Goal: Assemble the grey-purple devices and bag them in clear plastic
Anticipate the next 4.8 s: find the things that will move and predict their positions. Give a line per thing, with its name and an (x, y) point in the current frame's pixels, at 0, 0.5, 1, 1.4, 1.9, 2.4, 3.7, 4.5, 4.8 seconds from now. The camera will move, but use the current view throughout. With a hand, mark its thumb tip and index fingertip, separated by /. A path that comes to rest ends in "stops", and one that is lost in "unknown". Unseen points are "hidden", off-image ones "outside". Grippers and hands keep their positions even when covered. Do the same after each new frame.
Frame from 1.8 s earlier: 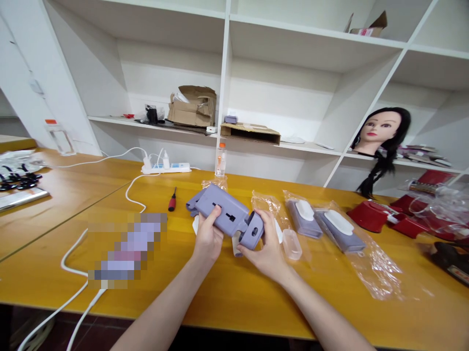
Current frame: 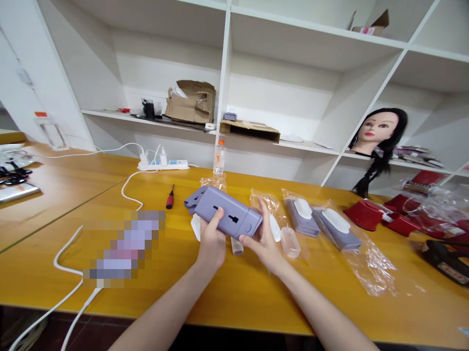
grey-purple device body shell: (222, 212) (219, 214) (221, 219) (222, 220) (216, 218) (204, 212) (183, 206) (215, 250) (215, 260)
grey-purple end cap with spring: (251, 223) (246, 229) (249, 240) (248, 241) (244, 238) (246, 239) (250, 234) (271, 209) (271, 209)
left hand: (221, 207)/(213, 197) (213, 205)/(221, 195) (217, 225)/(219, 195) (219, 227)/(221, 195) (208, 219)/(217, 193) (188, 210)/(198, 191) (160, 204)/(182, 185) (217, 227)/(217, 227) (215, 235)/(208, 224)
right hand: (242, 234)/(257, 202) (239, 243)/(246, 217) (231, 262)/(250, 217) (233, 262)/(249, 218) (227, 258)/(247, 218) (228, 261)/(248, 221) (260, 263)/(238, 221) (265, 215)/(273, 201) (264, 216)/(272, 200)

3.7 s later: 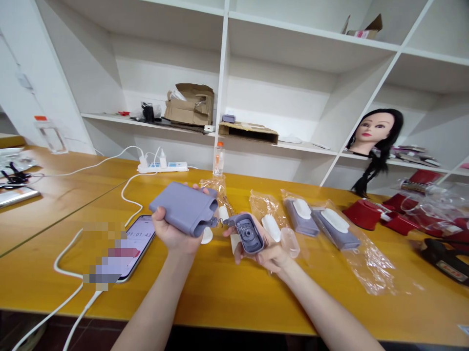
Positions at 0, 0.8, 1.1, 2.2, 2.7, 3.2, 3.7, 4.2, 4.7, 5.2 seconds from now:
grey-purple device body shell: (183, 208) (215, 251) (216, 261) (222, 271) stops
grey-purple end cap with spring: (249, 234) (270, 209) (270, 210) (262, 212) (262, 212) (245, 219) (245, 221) (251, 226) (250, 231) (247, 232)
left hand: (160, 206)/(182, 186) (217, 228)/(217, 229) (215, 236)/(208, 225) unknown
right hand: (260, 263)/(238, 222) (264, 216)/(272, 201) (263, 216)/(271, 200) (258, 224)/(265, 200) (256, 226)/(263, 200) (249, 240)/(252, 206) (257, 221)/(253, 209) (259, 228)/(255, 219) (257, 235)/(252, 224) (255, 233)/(250, 225)

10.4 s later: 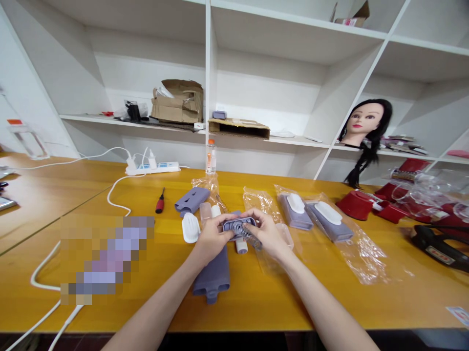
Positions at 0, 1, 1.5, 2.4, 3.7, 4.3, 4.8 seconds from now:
grey-purple end cap with spring: (239, 225) (241, 230) (239, 228) (233, 220) (232, 227) (212, 204) (213, 202)
left hand: (235, 233)/(240, 217) (237, 235)/(242, 222) (236, 229)/(240, 219) (229, 225)/(234, 217) (228, 230)/(233, 226) (203, 203)/(207, 203) (204, 204)/(207, 199)
right hand: (245, 225)/(242, 218) (246, 231)/(243, 226) (245, 225)/(242, 221) (247, 216)/(243, 208) (239, 227)/(231, 227) (201, 266)/(217, 235) (202, 265)/(212, 236)

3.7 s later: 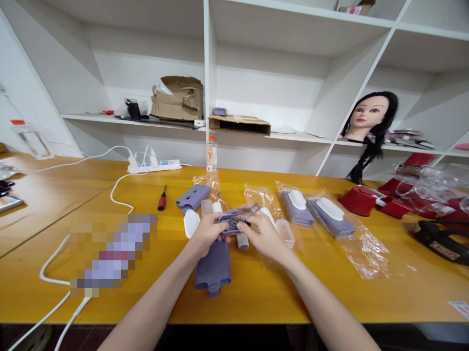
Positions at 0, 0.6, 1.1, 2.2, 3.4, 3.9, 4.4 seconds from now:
grey-purple device body shell: (214, 264) (214, 264) (212, 264) (249, 196) (243, 206) (246, 205) (247, 205)
grey-purple end cap with spring: (233, 223) (213, 201) (214, 198) (219, 215) (210, 208) stops
left hand: (229, 227)/(234, 222) (203, 199)/(208, 200) (205, 201)/(207, 196) (222, 206)/(225, 208) (210, 201)/(213, 196) (206, 200)/(210, 194) (206, 199)/(211, 194)
right hand: (240, 223)/(232, 223) (202, 262)/(218, 231) (204, 260)/(213, 232) (250, 204)/(272, 186) (251, 203)/(256, 200) (256, 199)/(257, 195) (258, 197)/(256, 195)

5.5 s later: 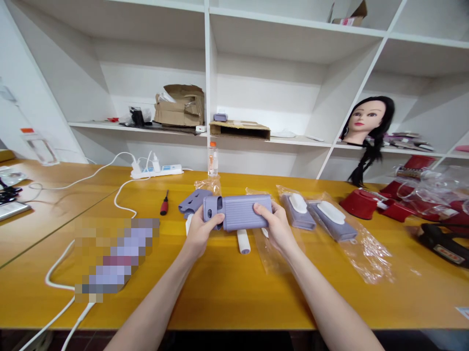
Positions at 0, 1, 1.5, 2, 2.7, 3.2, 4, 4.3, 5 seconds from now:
grey-purple device body shell: (247, 212) (243, 214) (240, 217) (248, 207) (246, 214) (243, 219) (250, 213) (242, 222) (238, 231)
grey-purple end cap with spring: (211, 210) (211, 214) (207, 216) (210, 201) (214, 216) (212, 223) (217, 218) (211, 222) (211, 232)
left hand: (223, 214)/(218, 208) (203, 206)/(209, 195) (199, 209)/(206, 196) (199, 197)/(222, 197) (207, 206)/(216, 193) (201, 207)/(215, 202) (201, 200)/(222, 200) (211, 216)/(216, 201) (207, 205)/(219, 203)
right hand: (256, 205)/(254, 202) (251, 208)/(253, 208) (247, 211)/(249, 209) (250, 223)/(256, 199) (257, 209)/(254, 196) (252, 211)/(254, 203) (257, 216)/(258, 197) (254, 242)/(248, 198) (245, 250)/(233, 211)

